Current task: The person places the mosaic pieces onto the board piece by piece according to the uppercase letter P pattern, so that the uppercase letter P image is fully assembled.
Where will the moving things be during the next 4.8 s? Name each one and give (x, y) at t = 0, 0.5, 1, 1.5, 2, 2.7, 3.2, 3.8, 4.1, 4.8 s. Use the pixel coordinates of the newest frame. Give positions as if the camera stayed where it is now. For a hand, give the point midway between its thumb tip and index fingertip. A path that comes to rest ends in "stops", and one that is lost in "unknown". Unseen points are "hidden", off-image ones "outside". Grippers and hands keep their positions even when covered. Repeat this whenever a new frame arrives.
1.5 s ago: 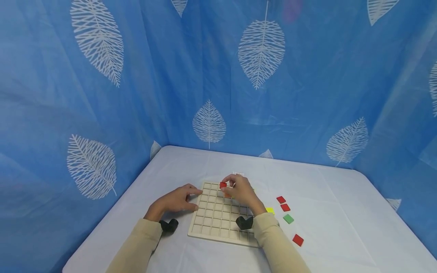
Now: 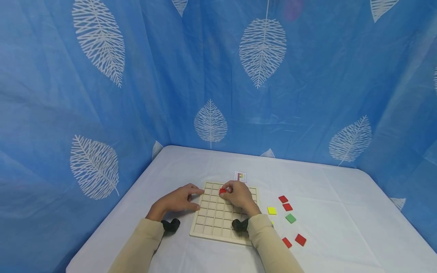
right hand: (222, 193) (222, 194) (222, 194) (222, 194) (223, 190) (236, 184) (258, 176) (279, 179) (288, 179) (288, 186)

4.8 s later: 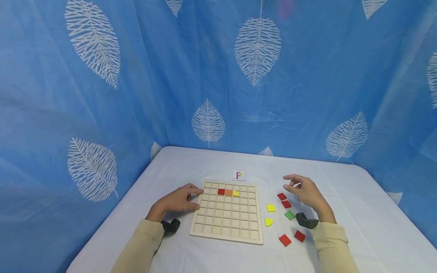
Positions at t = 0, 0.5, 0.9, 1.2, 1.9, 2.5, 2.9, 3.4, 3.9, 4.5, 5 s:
right hand: (286, 184) (285, 190) (286, 192) (285, 195) (286, 196) (286, 197) (286, 197) (286, 197) (286, 197) stops

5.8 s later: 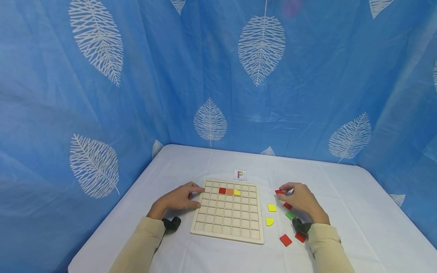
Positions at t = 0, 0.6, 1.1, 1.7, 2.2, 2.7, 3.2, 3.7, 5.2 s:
red square tile: (279, 192) (277, 184) (274, 181) (264, 179) (254, 177) (237, 179) (231, 181) (225, 185) (221, 191)
right hand: (281, 195) (279, 187) (276, 184) (265, 182) (256, 180) (239, 182) (231, 184) (225, 188) (220, 193)

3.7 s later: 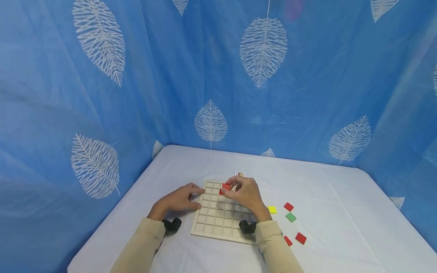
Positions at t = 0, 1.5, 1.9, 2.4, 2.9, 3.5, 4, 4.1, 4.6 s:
red square tile: (227, 187) (222, 192) (223, 195) (223, 196) stops
right hand: (227, 189) (221, 195) (222, 198) (222, 200) (222, 201) (222, 200) (222, 201) (222, 201) (224, 193)

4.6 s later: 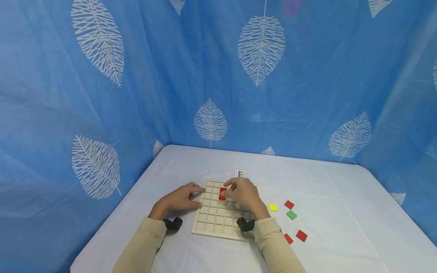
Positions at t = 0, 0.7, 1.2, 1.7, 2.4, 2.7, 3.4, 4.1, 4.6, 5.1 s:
right hand: (224, 191) (226, 183) (235, 173) (251, 171) (283, 170) (291, 173) (298, 184) (296, 194) (293, 200) (293, 204)

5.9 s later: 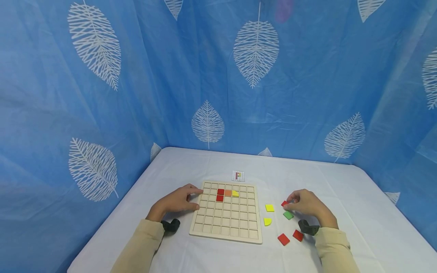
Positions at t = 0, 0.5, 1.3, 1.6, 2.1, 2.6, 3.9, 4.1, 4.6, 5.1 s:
red square tile: (285, 203) (285, 202) (285, 199) (284, 198) (284, 192) (282, 183) (247, 169) (243, 168) (237, 172) (223, 182)
right hand: (289, 207) (288, 207) (287, 203) (286, 201) (287, 195) (287, 188) (250, 172) (246, 172) (238, 175) (225, 186)

